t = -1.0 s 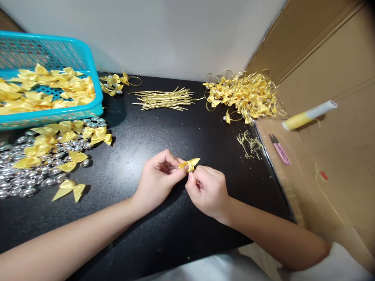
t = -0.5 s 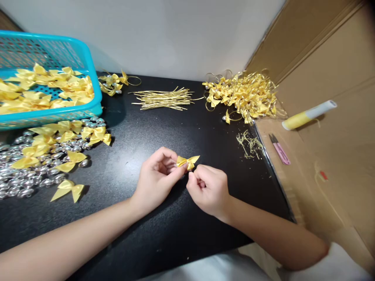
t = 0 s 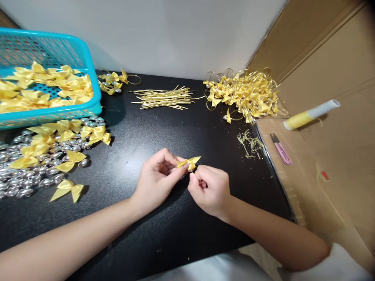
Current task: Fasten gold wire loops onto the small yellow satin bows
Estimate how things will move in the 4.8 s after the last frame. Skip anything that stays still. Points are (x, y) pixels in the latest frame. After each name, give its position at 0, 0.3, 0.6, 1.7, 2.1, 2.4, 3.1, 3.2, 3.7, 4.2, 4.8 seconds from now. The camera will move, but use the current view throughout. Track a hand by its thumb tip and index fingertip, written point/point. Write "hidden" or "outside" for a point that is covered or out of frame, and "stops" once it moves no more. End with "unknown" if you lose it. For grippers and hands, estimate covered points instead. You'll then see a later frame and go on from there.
left hand: (188, 167)/(178, 171) (190, 167)/(178, 171) (189, 167)/(178, 172) (186, 170)/(179, 176) (180, 172)/(180, 177) (184, 173)/(189, 177) (184, 176)/(185, 179) (184, 175)/(184, 179) (181, 172)/(179, 176) (182, 172)/(180, 178) (185, 177)/(187, 183)
right hand: (195, 175)/(205, 193) (196, 175)/(206, 192) (196, 175)/(207, 192) (195, 174)/(203, 194) (192, 171)/(192, 184) (191, 170)/(186, 178) (191, 174)/(188, 184) (190, 174)/(191, 186) (195, 176)/(203, 190) (196, 176)/(204, 190) (197, 176)/(204, 194)

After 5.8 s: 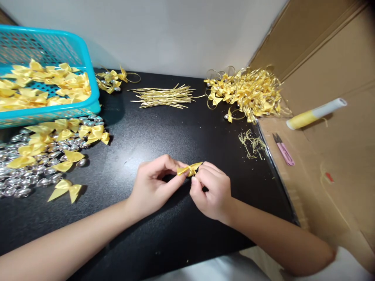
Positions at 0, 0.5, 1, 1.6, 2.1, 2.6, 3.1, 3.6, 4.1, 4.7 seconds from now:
left hand: (188, 173)/(183, 178) (186, 174)/(182, 180) (185, 175)/(182, 179) (185, 174)/(181, 180) (185, 177)/(185, 184) (184, 178)/(187, 182) (183, 181)/(183, 183) (183, 181)/(184, 183) (182, 181)/(184, 183) (184, 172)/(180, 172)
right hand: (196, 177)/(202, 196) (196, 179)/(204, 196) (196, 178)/(204, 196) (195, 178)/(203, 195) (195, 177)/(198, 194) (190, 170)/(190, 181) (189, 170)/(188, 180) (189, 170)/(188, 180) (187, 171)/(188, 181) (186, 177)/(189, 182)

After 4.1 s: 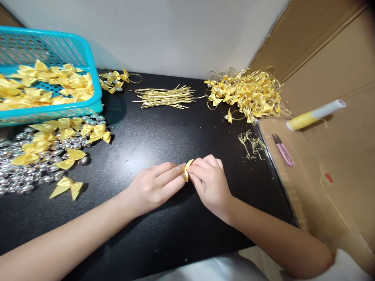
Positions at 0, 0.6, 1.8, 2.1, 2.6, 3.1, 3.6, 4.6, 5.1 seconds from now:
small yellow satin bow: (187, 169) (185, 165) (192, 172) (190, 170) (190, 169) (193, 176) (196, 173) (203, 165) (201, 165)
gold cord with needle: hidden (201, 183) (197, 184) (197, 184) (196, 183) (212, 152) (213, 154) (214, 168) (211, 166)
left hand: (181, 180)/(183, 182) (184, 171)/(180, 171) (187, 175)/(189, 182) (188, 173)/(185, 180) (187, 173)/(185, 178) (189, 180)/(191, 187) (190, 188)/(196, 179) (193, 175)/(200, 165) (194, 161)/(194, 162)
right hand: (187, 171)/(187, 180) (186, 176)/(189, 181) (197, 157)/(198, 159) (194, 161)/(193, 157) (194, 160)/(196, 161) (226, 129)/(227, 133) (221, 137)/(223, 138) (208, 150)/(210, 152) (209, 153)/(210, 155)

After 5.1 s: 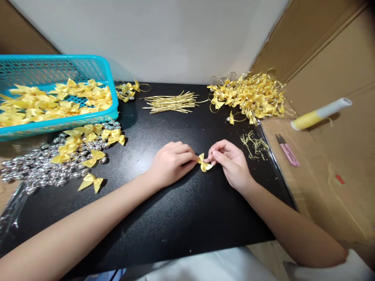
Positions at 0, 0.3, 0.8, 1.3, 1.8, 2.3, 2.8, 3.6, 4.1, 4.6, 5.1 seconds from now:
small yellow satin bow: (203, 163) (198, 160) (196, 158) (190, 165) (192, 171) (197, 163) (197, 169) (199, 173) (197, 182) (194, 178) (190, 161)
gold cord with needle: (213, 164) (207, 168) (209, 163) (210, 159) (197, 155) (195, 156) (195, 156) (195, 156) (195, 156) (195, 156) (197, 153)
left hand: (198, 161)/(197, 161) (192, 159)/(194, 160) (194, 163)/(195, 158) (191, 160)/(194, 150) (195, 166)/(192, 154) (195, 164)/(196, 162) (194, 169)/(192, 170) (196, 172)/(193, 172) (196, 177)/(189, 182) (196, 181)/(185, 181) (192, 164)/(184, 159)
right hand: (211, 152)/(212, 154) (206, 160)/(207, 162) (201, 171)/(202, 174) (215, 148)/(215, 150) (198, 163)/(199, 162) (202, 160)/(205, 154) (204, 170)/(205, 170) (202, 174)/(208, 174) (200, 181)/(206, 182) (199, 181)/(207, 181) (206, 159)/(205, 158)

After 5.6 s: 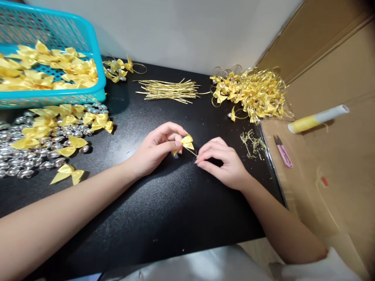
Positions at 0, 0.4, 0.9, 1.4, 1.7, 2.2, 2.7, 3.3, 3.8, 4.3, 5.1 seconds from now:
gold cord with needle: (192, 153) (200, 157) (207, 159) (199, 154) (200, 150) (198, 152) (197, 153) (199, 155) stops
left hand: (185, 145)/(186, 138) (187, 146)/(194, 143) (192, 152)/(198, 150) (186, 153)/(197, 151) (164, 139)/(166, 135) (122, 113)/(110, 114) (125, 111)/(106, 99) (193, 157)/(192, 149) (195, 161)/(189, 154) (194, 158)/(183, 147) (194, 162)/(182, 148)
right hand: (197, 163)/(197, 167) (211, 175)/(211, 181) (234, 178)/(226, 184) (209, 164)/(212, 160) (206, 155)/(207, 145) (204, 156)/(208, 153) (205, 155)/(206, 152) (205, 157)/(207, 162) (205, 160)/(208, 166) (201, 160)/(204, 166) (204, 163)/(207, 168)

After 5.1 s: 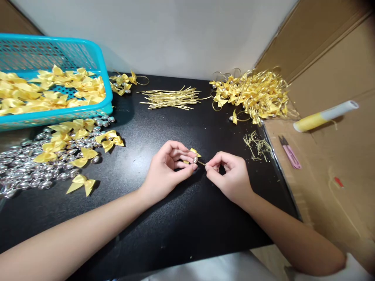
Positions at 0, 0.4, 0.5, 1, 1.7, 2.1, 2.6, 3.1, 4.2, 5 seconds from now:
small yellow satin bow: (193, 154) (193, 154) (193, 154) (193, 154) (204, 162) (194, 164) (196, 163) (198, 164) (197, 150) (196, 155)
gold cord with needle: (202, 163) (201, 165) (201, 162) (207, 167) (188, 147) (190, 150) (205, 166) (213, 156) (213, 159) (217, 162)
small silver bell: (195, 160) (199, 165) (198, 162) (203, 167) (199, 163) (190, 165) (191, 164) (197, 162) (203, 158) hidden
left hand: (197, 167)/(185, 154) (200, 171)/(191, 155) (199, 169)/(194, 154) (200, 169)/(200, 169) (177, 127)/(172, 132) (189, 143)/(186, 145) (206, 176)/(207, 149) (200, 170)/(198, 161) (199, 153)/(197, 154) (196, 155)/(197, 154)
right hand: (207, 168)/(211, 173) (204, 167)/(205, 171) (203, 165)/(204, 169) (195, 175)/(201, 165) (199, 166)/(198, 162) (198, 166)/(198, 155) (207, 162)/(206, 161) (231, 140)/(226, 139) (221, 153)/(211, 145) (242, 157)/(240, 156)

